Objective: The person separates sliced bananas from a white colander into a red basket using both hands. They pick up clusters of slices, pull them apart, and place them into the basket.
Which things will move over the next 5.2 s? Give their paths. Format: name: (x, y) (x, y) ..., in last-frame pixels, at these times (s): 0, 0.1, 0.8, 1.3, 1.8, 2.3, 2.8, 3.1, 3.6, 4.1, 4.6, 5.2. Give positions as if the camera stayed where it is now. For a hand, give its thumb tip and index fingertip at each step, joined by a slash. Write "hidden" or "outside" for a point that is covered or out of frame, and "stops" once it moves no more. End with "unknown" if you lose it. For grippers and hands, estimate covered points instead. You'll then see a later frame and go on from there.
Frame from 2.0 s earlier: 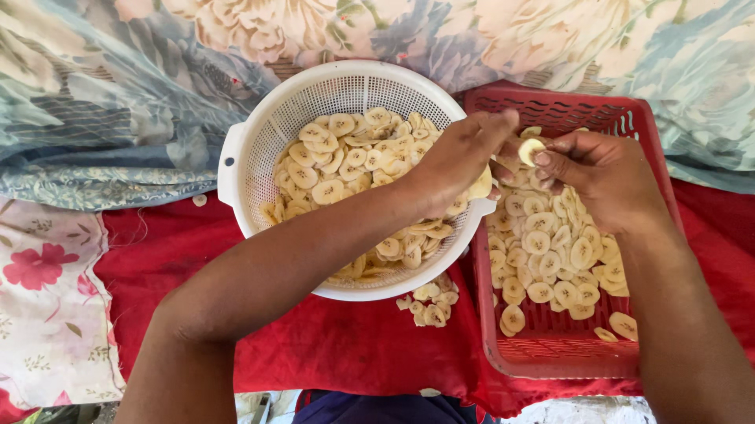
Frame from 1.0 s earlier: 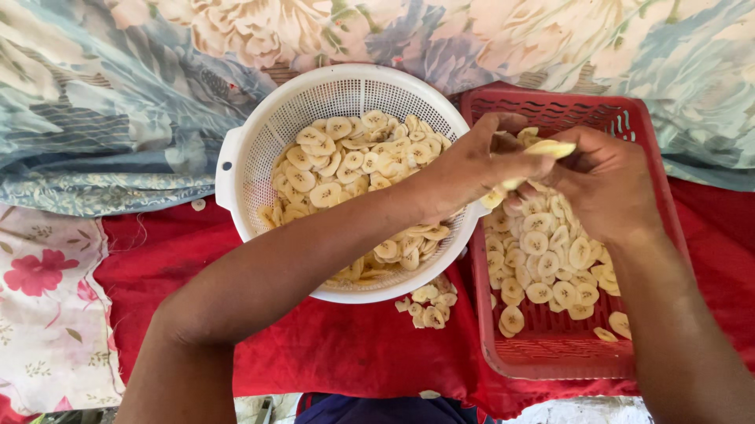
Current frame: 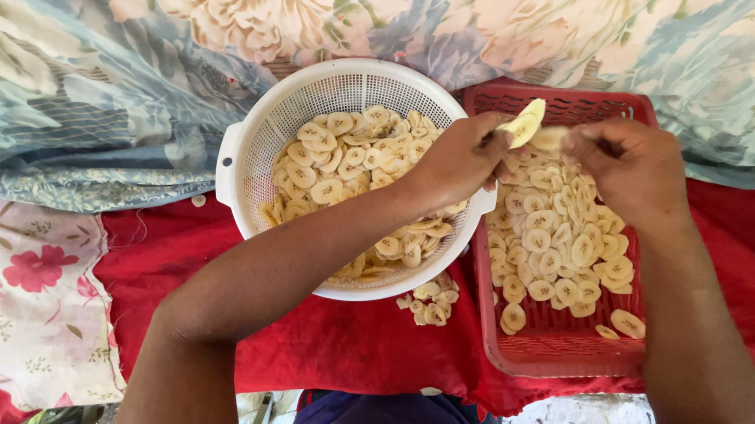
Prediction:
cluster of banana slices: (521, 126) (521, 129) (528, 145) (529, 140) (522, 141) (528, 148) (535, 162) (536, 171) (538, 164) (484, 183) (508, 164) (533, 162)
oval banana slice: (549, 139) (531, 175) hidden hidden hidden hidden hidden hidden hidden hidden hidden hidden
long banana slice: hidden hidden hidden hidden (578, 125) (585, 154) hidden hidden hidden hidden hidden hidden
left hand: (510, 134)/(521, 131) (509, 138)/(514, 133) (515, 137)/(527, 135) (515, 139)/(523, 137) (509, 129)/(523, 124) (515, 151)/(517, 139) (522, 161)/(533, 152) (524, 165)/(531, 161) (537, 159)/(519, 161) (514, 107)/(513, 126) (507, 98)/(529, 164) (523, 146)/(526, 152)
right hand: (568, 141)/(569, 140) (550, 175)/(558, 173) (521, 167)/(545, 138) (540, 161)/(543, 148) (608, 116)/(598, 126) (607, 154)/(607, 154) (591, 135)/(581, 128) (571, 154)/(567, 145) (589, 174)/(596, 164) (597, 156)/(609, 151) (518, 176)/(523, 158) (554, 160)/(549, 149)

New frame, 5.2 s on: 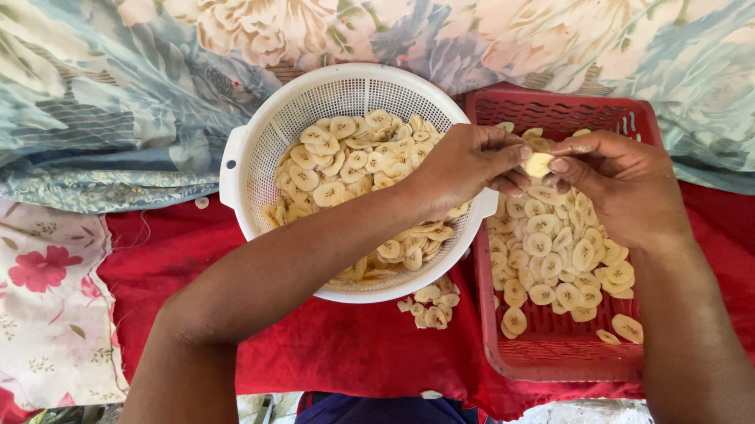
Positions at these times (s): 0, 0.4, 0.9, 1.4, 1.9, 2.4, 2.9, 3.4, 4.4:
cluster of banana slices: hidden hidden hidden hidden hidden (469, 189) (514, 165) (519, 159) (519, 140)
left hand: (526, 149)/(529, 155) (528, 160)/(531, 157) (525, 125)/(520, 136) (421, 209)/(408, 197) (399, 187)/(401, 179) (485, 172)/(492, 143) (515, 161)/(520, 161) (517, 128)/(535, 159) (511, 132)/(523, 129)
right hand: (558, 163)/(553, 151) (603, 179)/(606, 163) (530, 207)/(527, 206) (469, 302)/(461, 289) (480, 281)/(475, 270) (492, 204)/(481, 178) (534, 194)/(548, 161) (520, 188)/(544, 155) (600, 149)/(608, 146)

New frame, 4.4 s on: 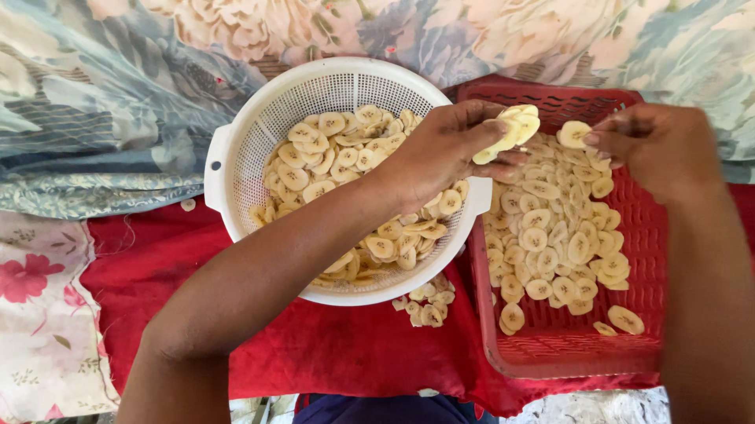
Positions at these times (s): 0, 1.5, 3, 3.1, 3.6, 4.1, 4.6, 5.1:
cluster of banana slices: (508, 131) (511, 142) (509, 144) (506, 143) (507, 153) (504, 147) (506, 165) (504, 153)
left hand: (499, 122)/(512, 119) (504, 138)/(518, 130) (497, 136)/(513, 136) (495, 124)/(513, 135) (507, 140)/(514, 144) (495, 134)/(507, 139) (509, 150)/(518, 155) (500, 135)/(512, 145)
right hand: (592, 137)/(601, 134) (571, 146)/(561, 145) (555, 154)/(557, 151) (567, 144)/(573, 146) (518, 180)/(544, 150) (556, 163)/(565, 165) (525, 182)/(539, 148) (568, 147)/(563, 146)

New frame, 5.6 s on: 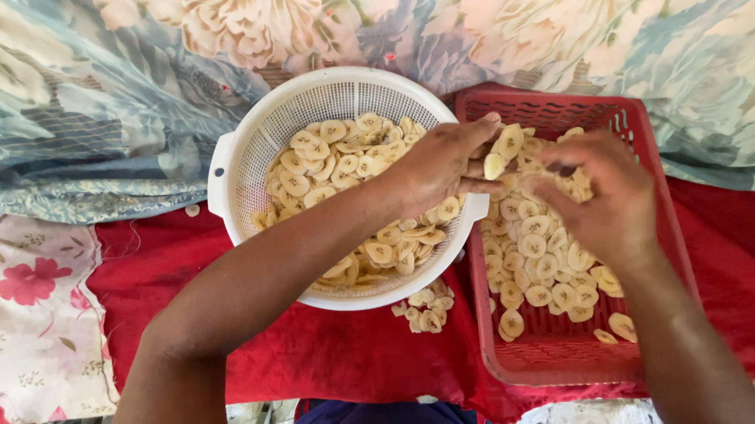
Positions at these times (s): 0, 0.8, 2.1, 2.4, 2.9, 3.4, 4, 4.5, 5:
cluster of banana slices: (503, 151) (510, 146) (499, 152) (498, 168) (513, 177) (512, 174) (514, 167) (519, 166) (503, 156)
left hand: (493, 117)/(513, 145) (493, 148)/(506, 137) (500, 159)/(502, 148) (503, 179)/(517, 154) (503, 188)/(508, 176) (499, 175)/(502, 163) (508, 162)/(523, 143) (517, 174)/(527, 145) (490, 160)/(502, 133)
right hand: (522, 179)/(539, 155) (562, 160)/(565, 145) (544, 167)/(541, 150) (538, 165)/(545, 152) (516, 194)/(521, 165) (547, 155)/(544, 144) (522, 191)/(528, 166) (522, 189)/(531, 160) (552, 149)/(564, 147)

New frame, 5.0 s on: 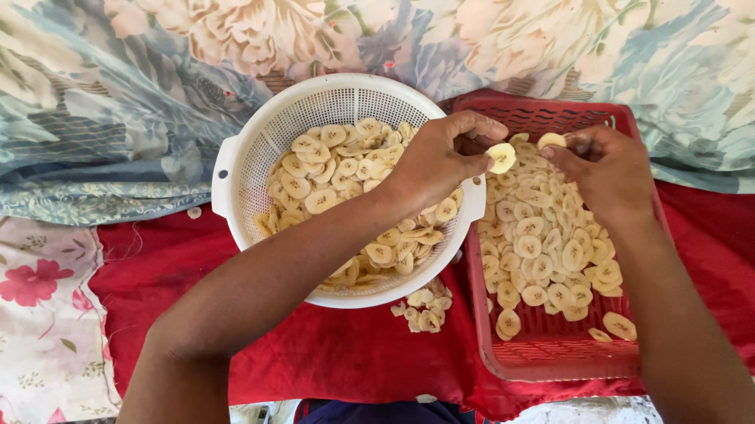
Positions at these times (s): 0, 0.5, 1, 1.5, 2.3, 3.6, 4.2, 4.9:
cluster of banana slices: hidden hidden hidden hidden hidden (509, 158) (503, 176) (516, 166)
left hand: (488, 162)/(499, 136) (492, 161)/(503, 139) (506, 152)/(512, 135) (501, 121)/(506, 121) (360, 232)/(344, 203) (511, 162)/(519, 138) (519, 138)/(519, 154) (509, 133)/(522, 146)
right hand: (548, 151)/(560, 150) (517, 165)/(507, 144) (530, 158)/(528, 144) (529, 160)/(536, 151) (532, 166)/(537, 156) (559, 159)/(555, 129) (510, 191)/(522, 154) (554, 163)/(563, 155)

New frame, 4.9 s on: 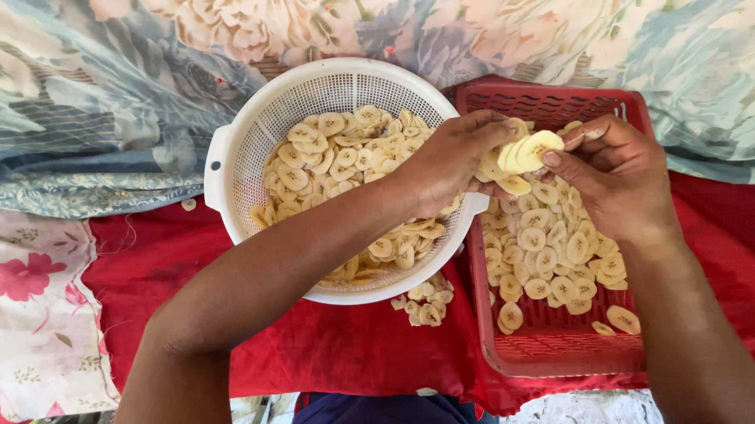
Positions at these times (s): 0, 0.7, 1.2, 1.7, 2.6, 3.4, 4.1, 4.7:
cluster of banana slices: (517, 159) (497, 131) (505, 146) (507, 151) (507, 154) (504, 163) (509, 175) (496, 175)
left hand: (510, 124)/(522, 138) (494, 112)/(498, 113) (504, 122)/(508, 131) (510, 150)/(512, 137) (508, 142)/(511, 138) (504, 147)/(512, 147) (521, 161)/(527, 153) (516, 152)/(514, 157)
right hand: (556, 155)/(565, 147) (568, 163)/(560, 161) (558, 145)/(563, 128) (530, 162)/(533, 141) (532, 182)/(543, 143) (564, 160)/(572, 147) (531, 175)/(544, 144) (582, 148)/(580, 144)

